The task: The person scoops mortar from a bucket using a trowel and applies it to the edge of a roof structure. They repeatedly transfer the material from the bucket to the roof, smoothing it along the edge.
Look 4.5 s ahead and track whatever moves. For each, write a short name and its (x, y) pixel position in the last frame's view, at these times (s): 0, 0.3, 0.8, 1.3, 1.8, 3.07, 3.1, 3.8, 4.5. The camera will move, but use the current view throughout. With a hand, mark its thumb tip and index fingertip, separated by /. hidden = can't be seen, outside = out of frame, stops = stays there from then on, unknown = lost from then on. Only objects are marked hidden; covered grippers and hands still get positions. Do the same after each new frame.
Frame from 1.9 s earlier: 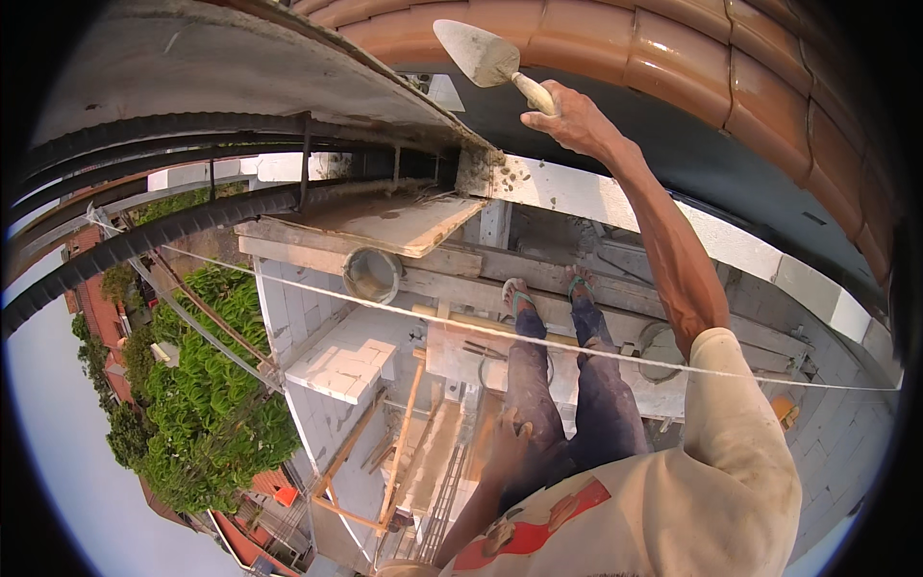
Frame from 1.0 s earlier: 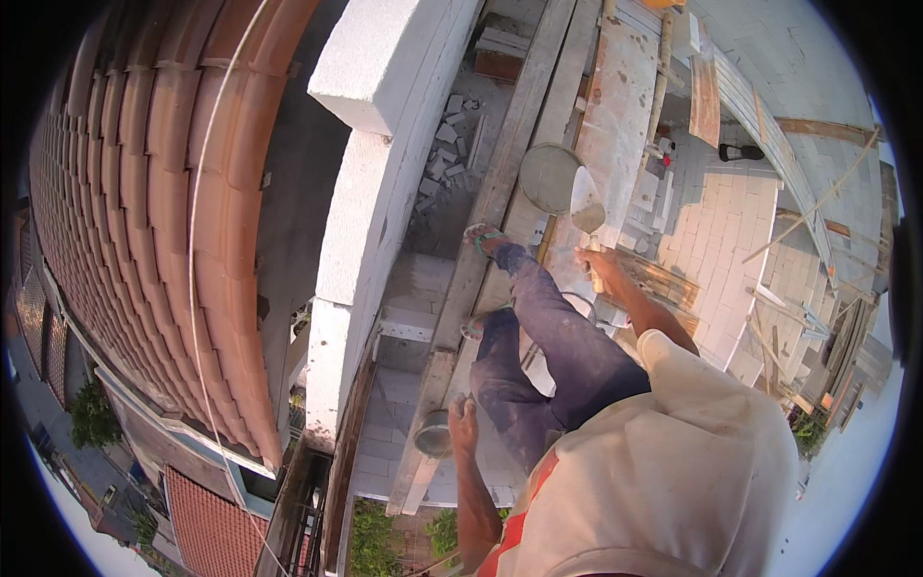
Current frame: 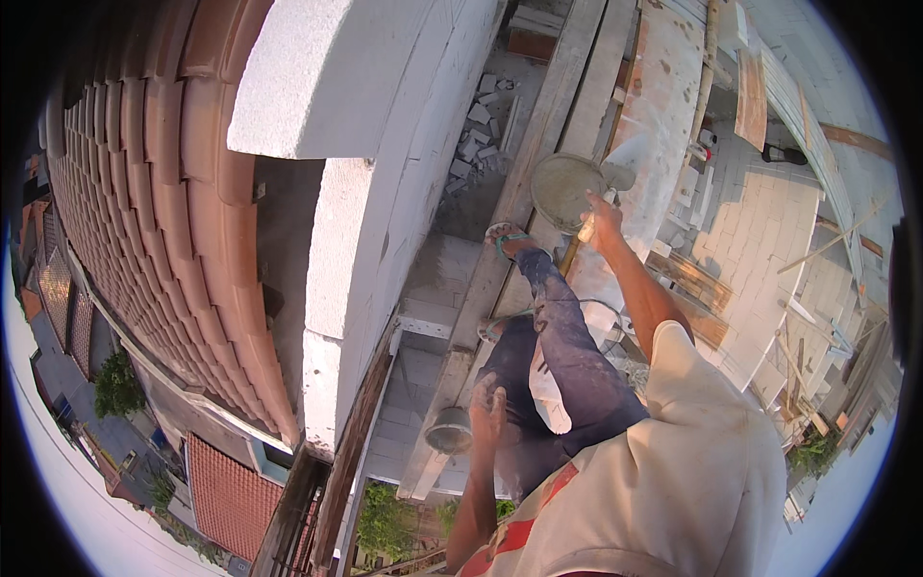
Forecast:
metal trowel with wooden handle: (616, 179) (584, 241) (418, 473) (431, 469) (457, 420) (410, 442) (397, 443) (301, 497) (457, 414)
bucket of mortar: (568, 192) (535, 271) (447, 453) (459, 495) (470, 480) (480, 467) (480, 469) (480, 470) (472, 476)
left hand: (502, 387)/(493, 374) (538, 348)/(531, 326) (462, 504)/(474, 458) (456, 532)/(486, 529) (477, 513)/(507, 515) (487, 512)/(512, 508) (488, 512)/(513, 509) (486, 515)/(513, 506) (485, 507)/(516, 508)
right hand: (589, 190)/(592, 196) (561, 288)/(566, 285) (472, 505)/(488, 486) (451, 467)/(428, 448) (462, 411)/(455, 401) (420, 443)/(411, 414) (406, 445)/(398, 415) (326, 491)/(306, 484) (468, 403)/(458, 396)

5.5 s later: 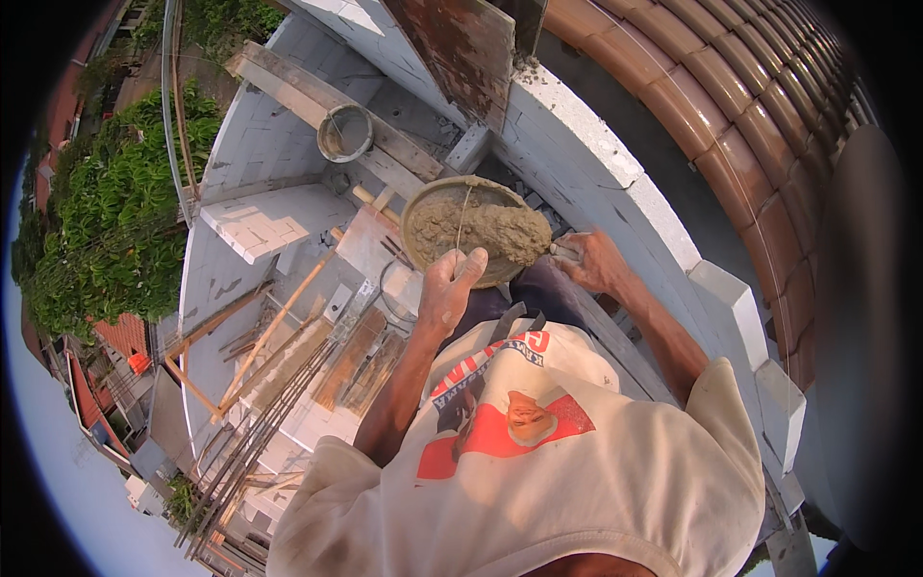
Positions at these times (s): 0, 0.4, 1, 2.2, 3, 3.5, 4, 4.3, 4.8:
metal trowel with wooden handle: (525, 239) (607, 148) (584, 108) (504, 244) (516, 235) (578, 60) (567, 142) (497, 226) (498, 246)
left hand: (480, 253)/(465, 282) (472, 260)/(462, 285) (483, 261)/(467, 284) (507, 263)/(478, 284) (443, 236)/(442, 268) (438, 244)/(436, 273) (461, 253)/(458, 279) (501, 264)/(472, 287) (536, 296)/(490, 301)
right hand: (560, 263)/(560, 248) (643, 188)/(639, 182) (612, 156)/(622, 145) (513, 263)/(514, 250) (552, 255)/(555, 250) (605, 110)/(606, 101) (594, 193)/(606, 180) (523, 228)/(528, 223) (518, 244)/(521, 237)

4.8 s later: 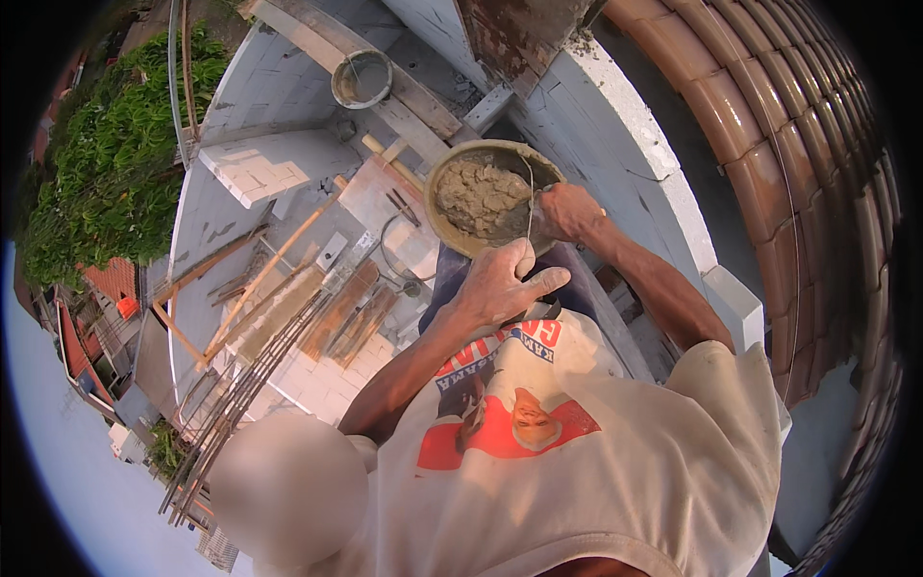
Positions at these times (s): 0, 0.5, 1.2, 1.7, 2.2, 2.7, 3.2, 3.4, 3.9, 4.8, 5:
metal trowel with wooden handle: (522, 216) (521, 214) (564, 210) (647, 21) (633, 116) (533, 190) (539, 223) (537, 230) (524, 225) (585, 180) (632, 82)
bucket of mortar: (495, 199) (485, 191) (490, 185) (492, 189) (498, 188) (505, 185) (506, 193) (497, 188) (508, 175) (487, 166) (474, 170)
left hand: (567, 281)/(517, 278) (536, 245)/(498, 259) (473, 201)/(470, 238) (471, 207)/(465, 239) (498, 213)/(487, 242) (563, 246)/(515, 258) (572, 257)/(520, 267) (566, 255)/(516, 263) (534, 226)/(500, 245) (457, 182)/(451, 209) (446, 190)/(441, 215)
right hand: (544, 218)/(546, 211) (527, 229)/(531, 220) (598, 245)/(599, 233) (673, 81)/(675, 76) (652, 174)/(663, 164) (551, 205)/(553, 203) (546, 233)/(553, 225) (539, 241)/(545, 232) (525, 239)/(532, 233) (614, 232)/(608, 225) (655, 151)/(657, 134)

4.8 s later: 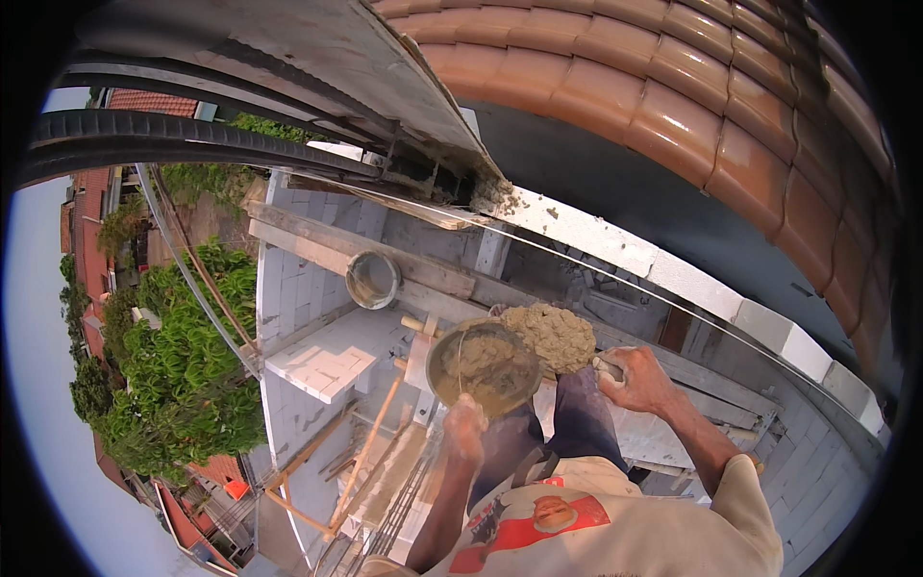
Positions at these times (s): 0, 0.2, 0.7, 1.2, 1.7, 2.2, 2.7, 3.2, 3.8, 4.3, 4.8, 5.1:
metal trowel with wooden handle: (565, 343) (552, 246) (530, 254) (492, 355) (489, 373) (469, 304) (520, 339) (544, 375) (565, 367) (472, 187) (570, 352) (550, 347)
bucket of mortar: (483, 368) (478, 369) (488, 374) (496, 366) (497, 372) (502, 378) (504, 382) (501, 383) (504, 379) (510, 384) (501, 380) (504, 359)
left hand: (464, 396)/(469, 416) (463, 397)/(467, 418) (495, 410)/(483, 425) (511, 422)/(506, 414) (513, 411)/(471, 397) (508, 406)/(494, 396) (499, 428)/(487, 407) (497, 427)/(482, 404) (494, 423)/(477, 405) (495, 429)/(478, 409) (479, 420)/(464, 397) (471, 395)/(455, 370)
right hand: (606, 380)/(603, 369) (600, 308)/(599, 280) (545, 324)/(556, 301) (499, 406)/(492, 386) (508, 433)/(500, 415) (499, 367)/(493, 345) (548, 340)/(549, 329) (554, 384)/(553, 367) (609, 394)/(615, 383) (525, 213)/(516, 183) (607, 382)/(607, 368) (575, 374)/(575, 370)

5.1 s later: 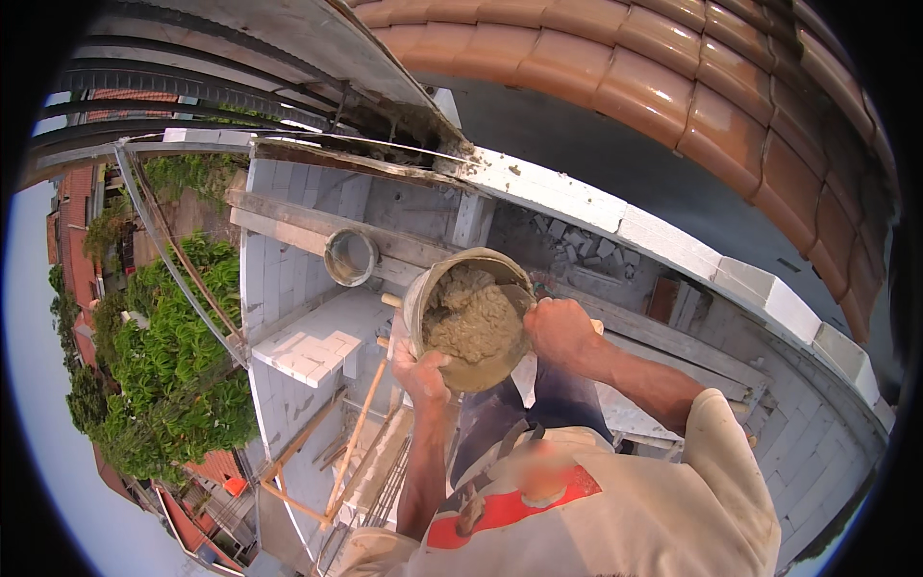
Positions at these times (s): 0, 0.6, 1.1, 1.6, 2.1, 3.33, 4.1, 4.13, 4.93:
metal trowel with wooden handle: (519, 306) (509, 338) (508, 323) (519, 290) (422, 129) (528, 298) (476, 311) (476, 313) (510, 214)
bucket of mortar: (472, 319) (473, 313) (479, 297) (468, 307) (472, 335) (476, 311) (439, 289) (439, 291) (460, 319)
left hand: (439, 356)/(423, 331) (430, 353)/(418, 314) (435, 339)/(425, 307) (438, 348)/(425, 320) (439, 367)/(425, 345) (451, 350)/(435, 335) (405, 328)/(386, 321) (406, 329)/(387, 321) (432, 354)/(418, 335)
right hand: (546, 333)/(546, 330) (520, 346)/(530, 336) (548, 342)/(546, 326) (572, 325)/(574, 315) (469, 166)/(461, 139) (558, 325)/(555, 303) (517, 328)/(517, 318) (517, 331)/(517, 321) (564, 274)/(555, 248)

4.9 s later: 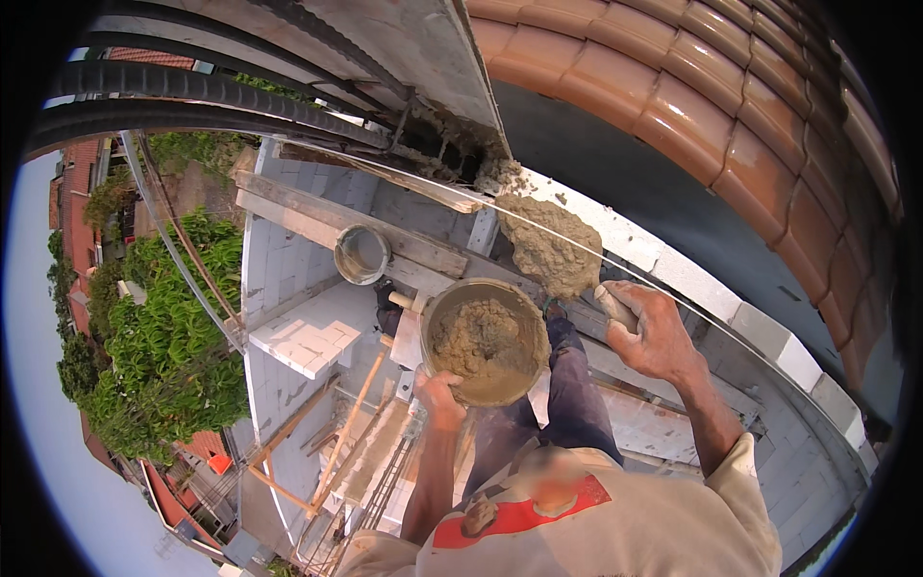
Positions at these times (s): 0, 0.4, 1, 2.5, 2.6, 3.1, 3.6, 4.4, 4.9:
metal trowel with wooden handle: (565, 257) (519, 179) (541, 313) (470, 153) (491, 161) (547, 308) (506, 339) (568, 276) (565, 186)
bucket of mortar: (485, 342) (485, 350) (494, 323) (492, 339) (494, 340) (496, 323) (500, 319) (486, 332) (488, 347)
left hand: (454, 377)/(439, 355) (452, 387)/(438, 368) (468, 364)/(448, 354) (461, 378)/(446, 353) (461, 374)/(446, 350) (472, 357)/(453, 341) (455, 360)/(434, 350) (454, 366)/(443, 345) (457, 378)/(442, 355)
right hand: (615, 328)/(606, 297) (560, 254)/(563, 217) (561, 342)/(564, 330) (542, 210)/(528, 168) (551, 215)/(542, 178) (570, 333)/(569, 314) (544, 357)/(548, 346) (624, 342)/(614, 316) (603, 271)/(607, 235)

